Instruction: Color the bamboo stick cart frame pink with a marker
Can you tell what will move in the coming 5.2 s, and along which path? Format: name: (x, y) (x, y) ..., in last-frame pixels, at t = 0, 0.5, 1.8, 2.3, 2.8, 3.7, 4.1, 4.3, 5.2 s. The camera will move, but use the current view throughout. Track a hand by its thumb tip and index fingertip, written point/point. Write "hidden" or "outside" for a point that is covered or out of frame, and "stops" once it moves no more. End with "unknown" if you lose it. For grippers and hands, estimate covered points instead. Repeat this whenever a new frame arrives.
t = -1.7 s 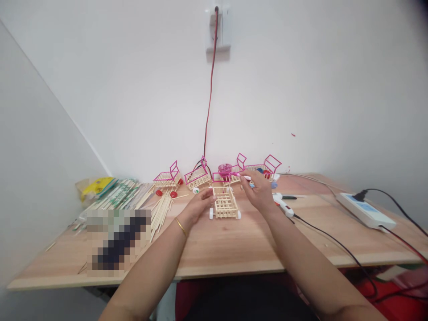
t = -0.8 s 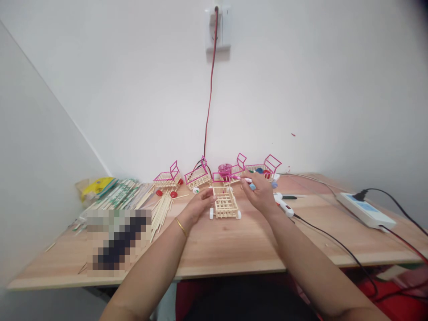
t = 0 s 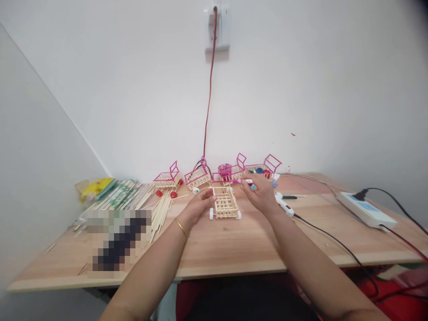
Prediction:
pink and white marker: (243, 181) (243, 180) (245, 177) (243, 177) (242, 181) (244, 179) (246, 175) (240, 176) (225, 182)
right hand: (243, 181)/(240, 181) (244, 180)/(240, 180) (244, 179)/(241, 175) (244, 179)/(240, 175) (242, 180)/(240, 180) (244, 180)/(241, 179) (246, 178)/(243, 173) (241, 181)/(237, 174) (229, 189)/(221, 180)

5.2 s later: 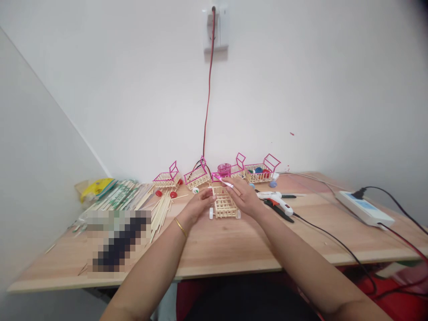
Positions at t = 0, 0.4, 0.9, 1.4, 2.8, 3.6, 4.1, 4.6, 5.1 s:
pink and white marker: (224, 182) (234, 178) (247, 176) (240, 179) (233, 184) (248, 170) (236, 183) stops
bamboo stick cart with white wheels: (225, 202) (225, 203) (225, 203) (224, 203) (224, 203) (224, 203) (223, 202) (216, 198) (217, 199)
left hand: (219, 198)/(221, 189) (219, 198)/(220, 190) (218, 198)/(219, 191) (218, 199)/(219, 191) (219, 199)/(220, 191) (213, 214)/(211, 193) (213, 222)/(210, 210) (198, 204)/(202, 202) (213, 199)/(203, 181)
right hand: (228, 189)/(220, 180) (237, 183)/(231, 177) (245, 175)/(246, 173) (245, 175)/(248, 180) (238, 180)/(241, 185) (253, 172)/(252, 170) (235, 188)/(231, 182) stops

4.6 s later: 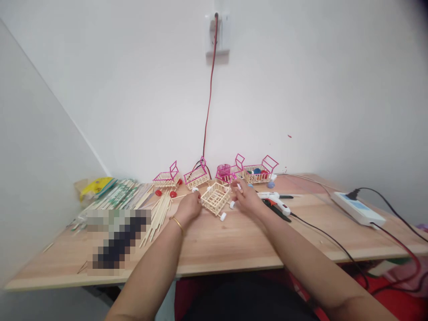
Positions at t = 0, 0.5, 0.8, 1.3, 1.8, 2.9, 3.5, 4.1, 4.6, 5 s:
pink and white marker: (237, 184) (235, 183) (234, 184) (235, 182) (244, 177) (241, 181) (237, 184) (234, 192) (228, 198) (233, 194)
bamboo stick cart with white wheels: (216, 198) (216, 199) (215, 197) (209, 196) stops
left hand: (198, 203)/(202, 202) (213, 198)/(203, 181) (215, 209)/(212, 184) (194, 203)/(203, 184) (206, 200)/(203, 185) (202, 200)/(198, 182) (200, 199)/(202, 189) stops
right hand: (234, 189)/(231, 184) (235, 191)/(230, 185) (235, 192)/(230, 187) (236, 187)/(232, 180) (242, 177)/(240, 177) (241, 176)/(241, 183) (236, 181)/(236, 186) (233, 192)/(231, 192) (227, 200)/(223, 200) (232, 195)/(229, 195)

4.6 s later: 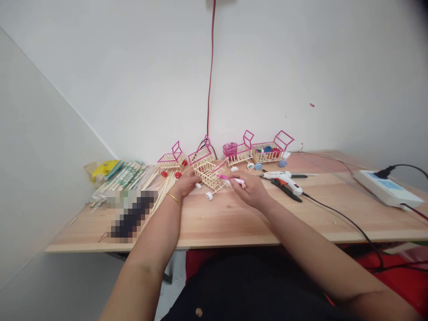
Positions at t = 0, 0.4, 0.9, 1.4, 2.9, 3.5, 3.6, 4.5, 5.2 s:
pink and white marker: (232, 178) (237, 174) (229, 182) (234, 177) (235, 179) (239, 175) (240, 174) (235, 180) (231, 183)
right hand: (231, 180)/(227, 180) (236, 175)/(233, 175) (228, 184)/(224, 184) (233, 180)/(228, 178) (235, 181)/(231, 180) (238, 176)/(235, 176) (239, 176)/(235, 175) (235, 182)/(231, 181) (231, 185)/(227, 184)

